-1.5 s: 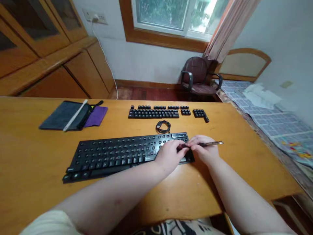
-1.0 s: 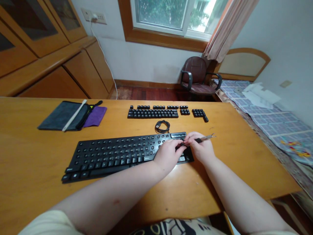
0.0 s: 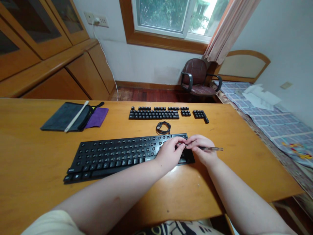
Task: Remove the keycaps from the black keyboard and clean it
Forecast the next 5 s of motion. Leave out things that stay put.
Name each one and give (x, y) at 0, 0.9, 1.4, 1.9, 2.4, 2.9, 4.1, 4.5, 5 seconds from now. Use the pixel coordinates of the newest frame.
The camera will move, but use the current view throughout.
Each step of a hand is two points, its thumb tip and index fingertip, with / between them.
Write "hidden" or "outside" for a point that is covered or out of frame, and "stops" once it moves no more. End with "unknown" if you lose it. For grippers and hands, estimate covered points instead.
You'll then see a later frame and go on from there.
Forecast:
keycap puller: (205, 148) (213, 129) hidden hidden hidden hidden hidden hidden hidden
black keycap: (184, 144) (204, 124) (203, 124) (203, 119) stops
left hand: (183, 145)/(187, 142) (183, 145)/(182, 136) (183, 145)/(184, 137) (183, 145)/(184, 137) stops
right hand: (192, 150)/(187, 150) (203, 128)/(204, 125) (204, 125)/(204, 124) (204, 121)/(204, 118) (204, 119)/(203, 118) (205, 121)/(203, 117) (205, 118)/(205, 119) stops

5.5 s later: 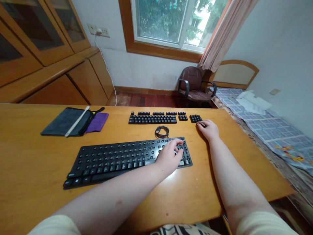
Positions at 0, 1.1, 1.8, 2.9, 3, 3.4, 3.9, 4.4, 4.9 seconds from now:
right hand: (198, 124)/(198, 124) (199, 124)/(199, 123) (199, 114)/(196, 113) (199, 116)/(196, 116) (200, 115)/(196, 115) (202, 122)/(204, 122) (199, 127)/(204, 124) (201, 127)/(203, 122) (200, 126)/(201, 122)

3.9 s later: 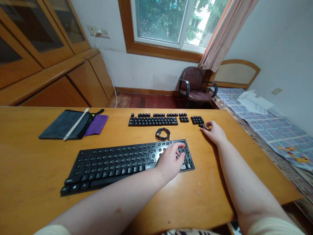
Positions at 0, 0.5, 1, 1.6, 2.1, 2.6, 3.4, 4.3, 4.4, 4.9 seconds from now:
right hand: (201, 129)/(206, 125) (203, 129)/(205, 124) (202, 127)/(203, 124) (202, 127)/(201, 124) (201, 127)/(201, 125) (203, 126)/(203, 123) (203, 127)/(205, 123) (202, 126)/(202, 124) (201, 126)/(202, 125) (206, 125)/(207, 123)

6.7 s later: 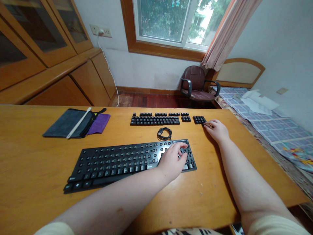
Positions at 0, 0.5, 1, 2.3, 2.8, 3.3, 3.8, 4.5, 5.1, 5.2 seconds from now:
keycap puller: hidden hidden hidden (221, 127) (196, 149) (190, 163) (207, 144) (201, 146) (200, 155) (199, 155)
black keycap: hidden hidden hidden hidden hidden hidden (188, 147) (182, 147) stops
left hand: (184, 154)/(187, 146) (185, 154)/(187, 147) (185, 154)/(187, 147) (185, 155)/(188, 147) (193, 168)/(182, 145) (188, 165)/(181, 145) (189, 159)/(185, 144) (183, 150)/(184, 144) stops
right hand: (205, 125)/(205, 124) (205, 125)/(205, 125) (208, 125)/(209, 123) (227, 120)/(214, 123) (186, 148)/(186, 156) (179, 160)/(186, 165) (198, 139)/(193, 145) (193, 141)/(189, 146) (189, 148)/(185, 151) (189, 150)/(183, 150)

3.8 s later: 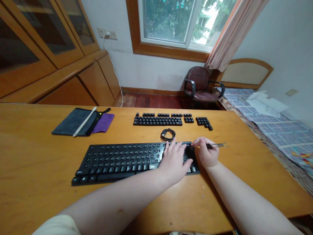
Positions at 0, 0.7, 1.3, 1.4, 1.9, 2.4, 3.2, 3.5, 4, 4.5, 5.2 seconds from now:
keycap puller: (210, 146) (204, 148) (203, 157) (202, 157) (204, 158) (205, 153) (206, 153) (205, 155) (197, 152) (205, 146) hidden
black keycap: (190, 149) (184, 148) (184, 147) (184, 146) (184, 148) (184, 149) (185, 145) (186, 146) (184, 145) (195, 137) (203, 131)
left hand: (191, 161)/(187, 146) (186, 151)/(187, 146) (185, 150)/(186, 146) (185, 150)/(185, 144) (187, 151)/(187, 145) (189, 151)/(187, 146) (189, 150)/(188, 142) (186, 146)/(188, 144) (184, 149)/(179, 132) (185, 148)/(181, 135) (186, 149)/(182, 138)
right hand: (201, 140)/(195, 147) (196, 143)/(191, 147) (192, 150)/(188, 152) (191, 152)/(186, 152) (192, 154)/(188, 153) (194, 150)/(189, 152) (198, 152)/(190, 152) (196, 155)/(188, 156) (188, 151)/(183, 143) (196, 142)/(193, 136) (203, 132)/(205, 130)

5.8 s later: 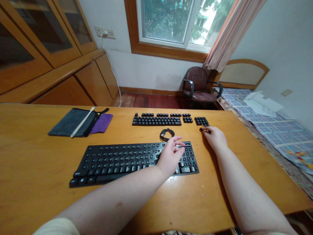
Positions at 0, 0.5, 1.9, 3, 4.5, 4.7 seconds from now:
keycap puller: hidden hidden hidden hidden (206, 141) (193, 153)
left hand: (184, 149)/(182, 139) (184, 149)/(183, 140) (184, 150)/(183, 141) (184, 150)/(183, 141) (181, 150)/(183, 142) (178, 146)/(180, 140)
right hand: (203, 131)/(203, 129) (202, 128)/(204, 128) (204, 129)/(203, 126) (205, 130)/(203, 126) (209, 137)/(199, 142) (190, 156)/(184, 160)

